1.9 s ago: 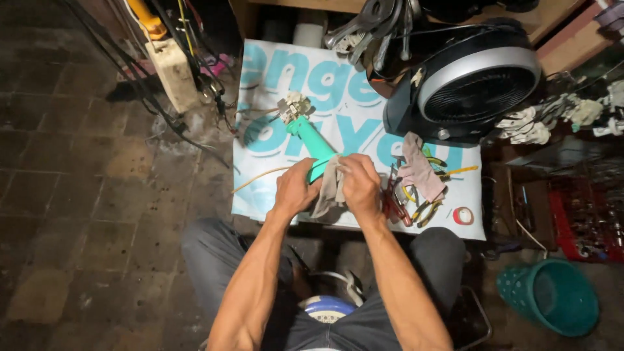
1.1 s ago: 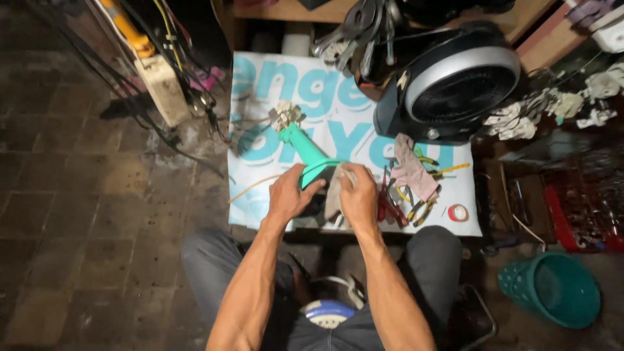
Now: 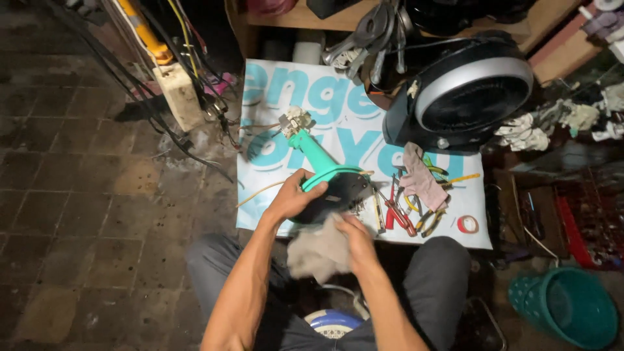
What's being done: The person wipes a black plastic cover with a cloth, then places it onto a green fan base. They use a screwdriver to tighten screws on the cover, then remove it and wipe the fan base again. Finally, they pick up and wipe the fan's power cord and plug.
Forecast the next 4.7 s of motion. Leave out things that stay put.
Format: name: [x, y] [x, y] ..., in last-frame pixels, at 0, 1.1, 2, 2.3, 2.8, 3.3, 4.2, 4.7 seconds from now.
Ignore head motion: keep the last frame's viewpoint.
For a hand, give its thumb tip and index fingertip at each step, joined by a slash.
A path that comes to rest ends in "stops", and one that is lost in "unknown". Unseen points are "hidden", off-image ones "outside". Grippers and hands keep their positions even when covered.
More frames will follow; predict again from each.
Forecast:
green fan base with motor: [321, 162] [327, 155] [301, 139] [303, 140] [321, 144] [321, 143] [321, 143] [322, 136]
gray-beige cloth: [318, 251] [375, 297] [375, 294] [375, 295] [378, 295] [367, 253] [359, 175] hidden
left hand: [326, 186]/[315, 184] [330, 110]/[317, 107] [309, 124]/[295, 120] [306, 120]/[295, 115] [337, 137]/[311, 118] [343, 230]/[369, 232] [313, 243]/[321, 240] [325, 131]/[314, 117]
right hand: [336, 223]/[338, 213] [375, 278]/[377, 266] [379, 260]/[382, 274] [379, 260]/[375, 273] [381, 260]/[375, 272] [387, 263]/[383, 243] [364, 175]/[370, 166] [318, 179]/[323, 164]

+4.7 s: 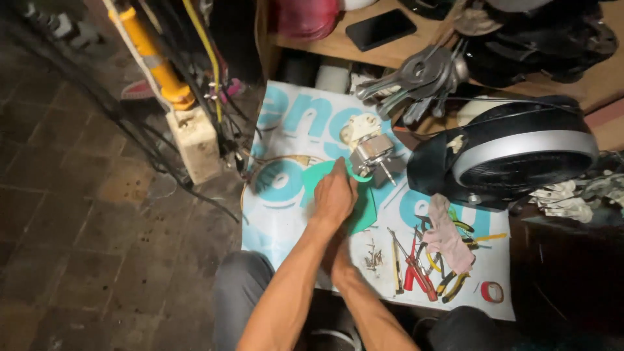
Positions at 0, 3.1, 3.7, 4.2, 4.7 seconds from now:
cream power plug with cord: [301, 160] [301, 160] [302, 170] [295, 238] [327, 317]
left hand: [353, 180]/[341, 159] [287, 160]/[287, 157] [293, 188]/[294, 170] [295, 267]/[295, 254] outside/[320, 338]

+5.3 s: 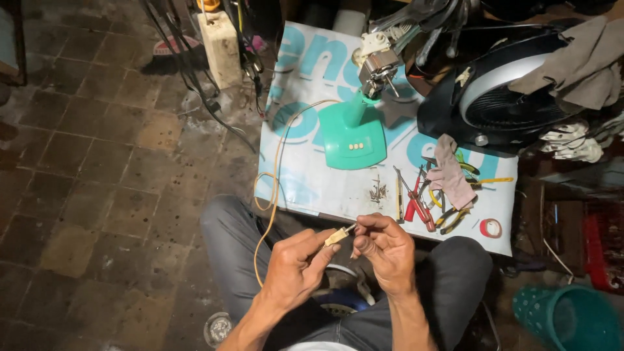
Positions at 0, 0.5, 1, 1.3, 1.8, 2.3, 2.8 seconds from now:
gray-beige cloth: [575, 66] [575, 66] [573, 47] outside [374, 216] [428, 229] [613, 115]
cream power plug with cord: [337, 236] [334, 229] [324, 221] [315, 206] [343, 223] [342, 230] [315, 221]
left hand: [335, 246]/[340, 232] [331, 238]/[336, 226] [314, 229]/[320, 213] [307, 214]/[311, 204] [346, 226]/[351, 219] [337, 237]/[341, 227] [307, 230]/[309, 222]
right hand: [357, 241]/[358, 220] [408, 198]/[396, 212] [574, 48]/[605, 39] outside [389, 226]/[405, 199] [435, 209]/[437, 193] outside

